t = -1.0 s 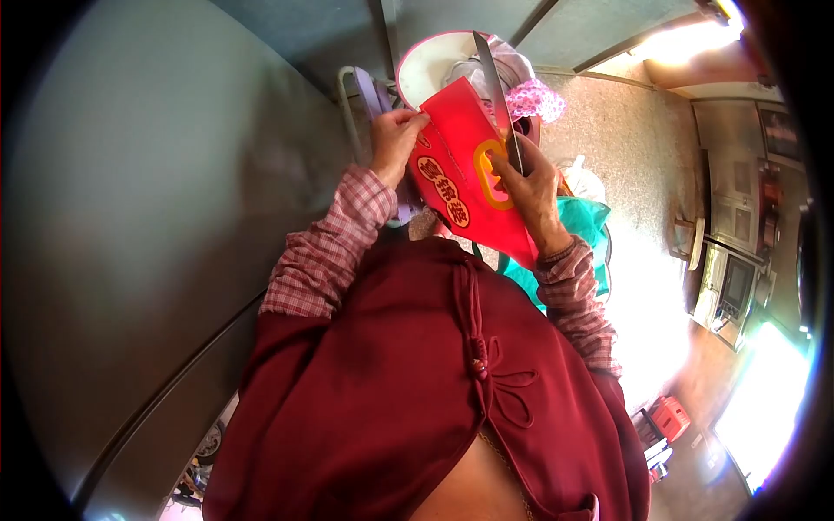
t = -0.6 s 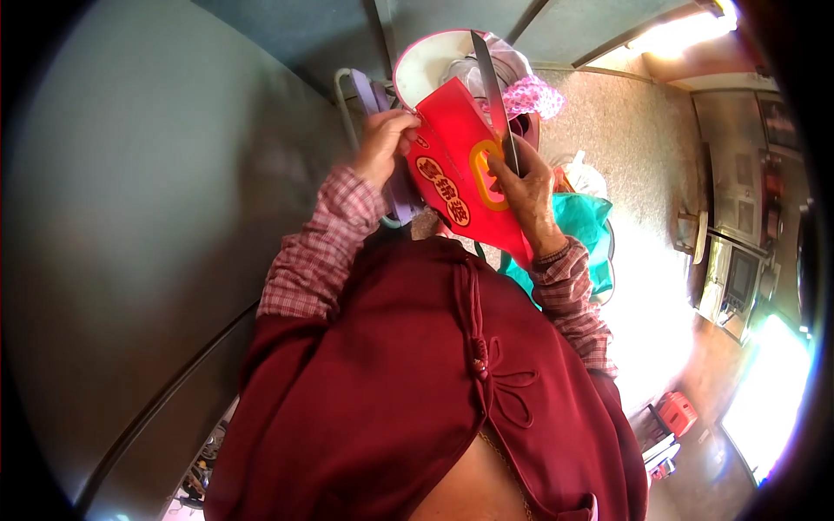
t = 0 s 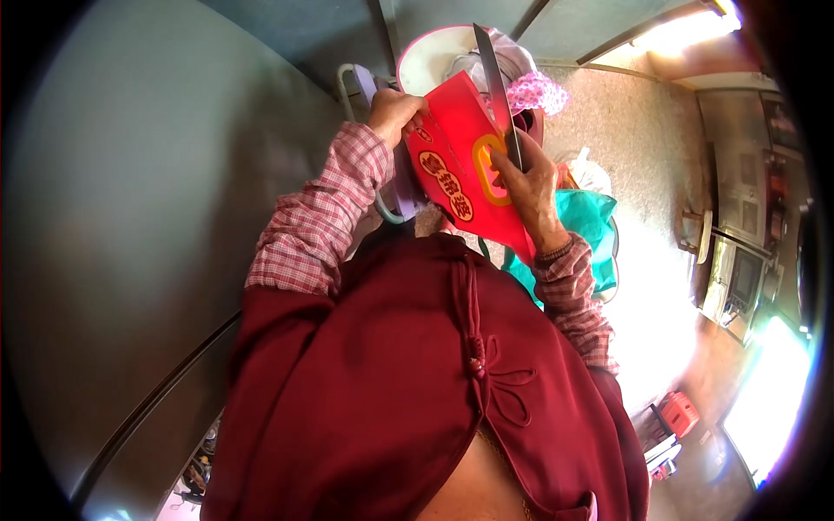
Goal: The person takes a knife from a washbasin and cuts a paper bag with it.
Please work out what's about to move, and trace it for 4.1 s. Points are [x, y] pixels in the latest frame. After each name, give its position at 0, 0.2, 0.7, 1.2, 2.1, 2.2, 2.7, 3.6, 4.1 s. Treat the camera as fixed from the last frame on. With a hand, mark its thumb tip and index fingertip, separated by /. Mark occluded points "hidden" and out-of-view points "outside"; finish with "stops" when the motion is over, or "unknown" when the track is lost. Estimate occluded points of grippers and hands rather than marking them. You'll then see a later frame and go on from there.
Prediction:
long kitchen knife with dark handle: [500, 96] [502, 98] [502, 98] [505, 99] [499, 100] [517, 94] [421, 130] [458, 115] [473, 161]
left hand: [427, 102]/[424, 113] [424, 104]/[424, 114] [421, 107]/[425, 115] [412, 115]/[415, 125] [417, 105]/[419, 112] [414, 108]/[417, 114] [416, 108]/[421, 109] [418, 111]/[421, 112] [410, 96]/[414, 98]
right hand: [495, 155]/[503, 132] [495, 155]/[504, 133] [495, 154]/[503, 132] [496, 155]/[504, 135] [498, 157]/[507, 136] [510, 159]/[530, 130] [444, 187]/[454, 153] [486, 144]/[493, 134] [501, 184]/[500, 163]

